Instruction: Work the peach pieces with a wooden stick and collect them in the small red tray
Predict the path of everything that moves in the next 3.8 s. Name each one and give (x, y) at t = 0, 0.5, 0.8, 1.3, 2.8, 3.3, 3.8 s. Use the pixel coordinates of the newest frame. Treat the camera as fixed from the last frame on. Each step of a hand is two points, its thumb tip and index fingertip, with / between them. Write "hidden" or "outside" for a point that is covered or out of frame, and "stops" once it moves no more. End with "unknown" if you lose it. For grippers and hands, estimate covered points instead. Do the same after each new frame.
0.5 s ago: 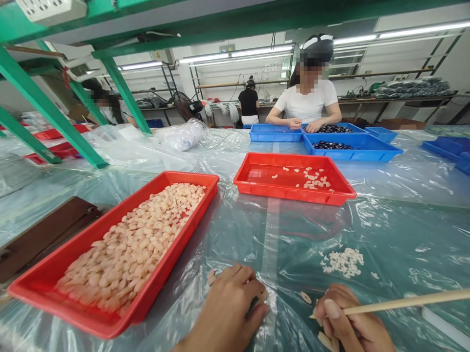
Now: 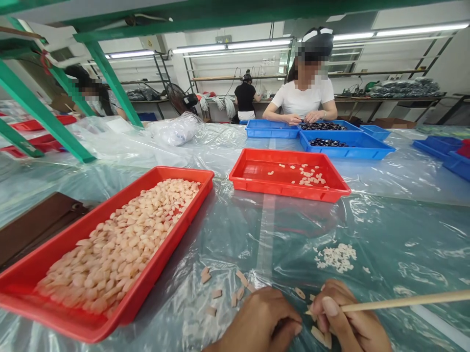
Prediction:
small peach piece: hidden (292, 322) (290, 324) (291, 324) (302, 338) stops
left hand: (291, 324)/(304, 328) (285, 327)/(294, 331) (288, 331)/(287, 332) (284, 329)/(287, 333) (246, 289)/(249, 304) (279, 325)/(287, 314) (280, 322)/(283, 320)

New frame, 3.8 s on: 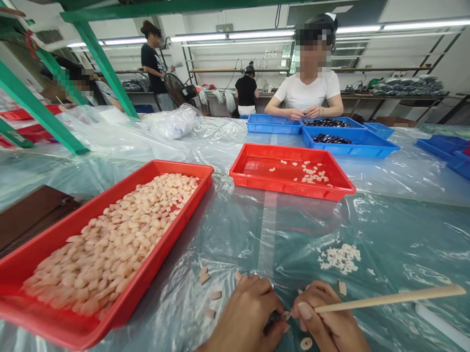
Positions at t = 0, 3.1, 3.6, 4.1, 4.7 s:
left hand: (281, 325)/(284, 322) (282, 350)/(282, 327) (278, 336)/(285, 313) (280, 330)/(296, 324) (281, 326)/(292, 329)

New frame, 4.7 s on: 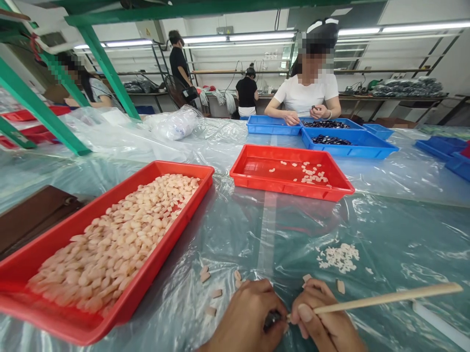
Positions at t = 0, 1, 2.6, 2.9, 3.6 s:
wooden stick: (376, 300) hidden hidden hidden (376, 290)
small peach piece: (288, 319) (301, 303) (301, 303) (301, 303) hidden
left hand: (281, 324)/(291, 327) (287, 322)/(300, 316) (242, 279)/(262, 277) (234, 301)/(242, 303) (283, 331)/(288, 328)

